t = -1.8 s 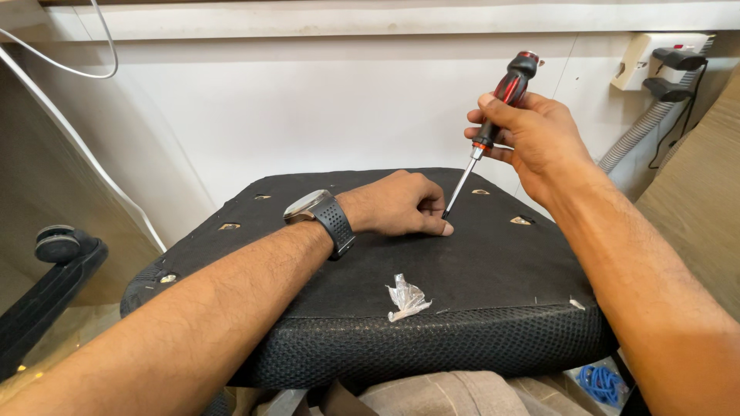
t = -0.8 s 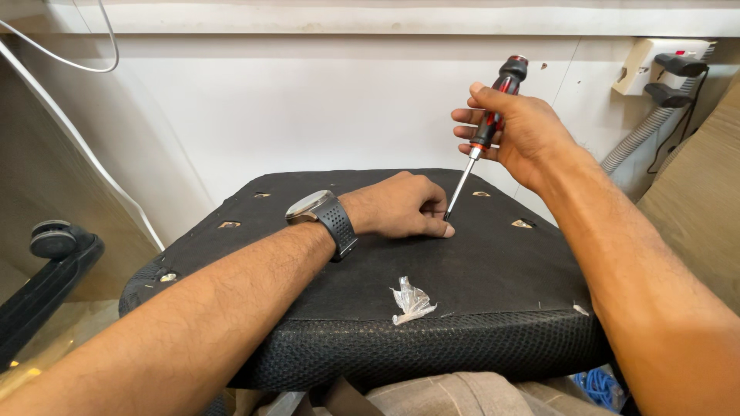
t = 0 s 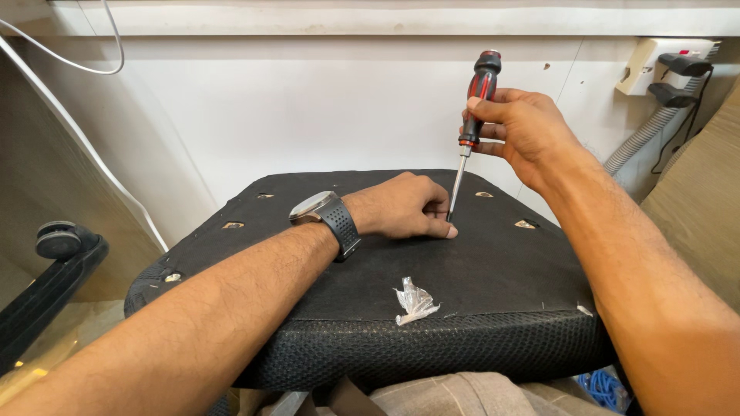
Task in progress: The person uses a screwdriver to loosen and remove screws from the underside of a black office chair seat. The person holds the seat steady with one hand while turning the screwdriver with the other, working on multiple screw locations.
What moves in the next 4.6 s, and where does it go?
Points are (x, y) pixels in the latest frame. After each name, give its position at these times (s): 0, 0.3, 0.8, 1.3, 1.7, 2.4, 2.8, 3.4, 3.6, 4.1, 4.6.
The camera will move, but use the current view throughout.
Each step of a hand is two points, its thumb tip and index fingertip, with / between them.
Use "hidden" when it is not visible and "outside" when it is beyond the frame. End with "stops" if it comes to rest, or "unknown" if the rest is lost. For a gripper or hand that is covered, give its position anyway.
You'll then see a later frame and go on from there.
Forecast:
red and black screwdriver: (469, 132) (470, 132) (464, 132) (467, 133) (473, 134) (488, 118) (439, 128) (434, 145) stops
left hand: (455, 235)/(431, 230) (456, 236)/(431, 230) (450, 231)/(430, 230) (459, 232)/(431, 232) (463, 227)/(431, 229) (453, 216)/(422, 219) (403, 197)/(391, 200) (408, 212)/(397, 212) (407, 210)/(389, 213) (404, 211)/(386, 215) unknown
right hand: (471, 100)/(470, 101) (467, 104)/(471, 103) (461, 106)/(468, 99) (479, 102)/(468, 99) (464, 110)/(473, 111) (500, 83)/(496, 88) (443, 105)/(443, 99) (434, 125)/(435, 111) (430, 125)/(433, 123) (425, 130)/(432, 122) (424, 131)/(431, 120)

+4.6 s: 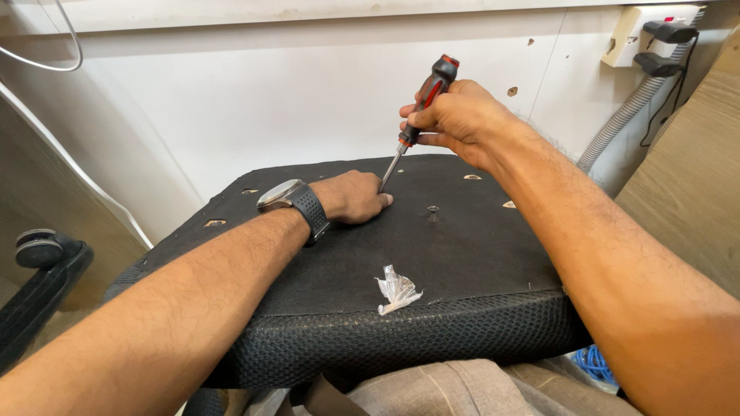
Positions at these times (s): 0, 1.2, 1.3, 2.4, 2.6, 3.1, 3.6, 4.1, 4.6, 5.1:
red and black screwdriver: (412, 129) (409, 129) (415, 131) (418, 128) (421, 132) (416, 129) (467, 88) (449, 106) stops
right hand: (405, 113)/(412, 101) (414, 115)/(422, 106) (416, 115)/(429, 111) (422, 113)/(430, 114) (420, 113)/(420, 113) (421, 115)/(425, 109) (467, 51)/(471, 53) (442, 68)/(446, 69) (432, 72)/(438, 70) (434, 70)/(438, 64)

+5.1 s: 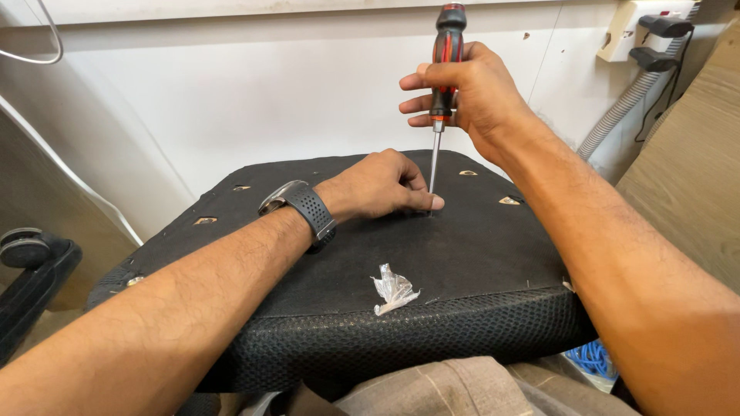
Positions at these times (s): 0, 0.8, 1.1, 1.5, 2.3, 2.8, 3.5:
right hand: (428, 65)/(433, 59) (435, 56)/(426, 73) (418, 83)/(427, 78) (440, 64)/(425, 70) (424, 79)/(437, 83) (417, 86)/(422, 78) (429, 71)/(421, 81)

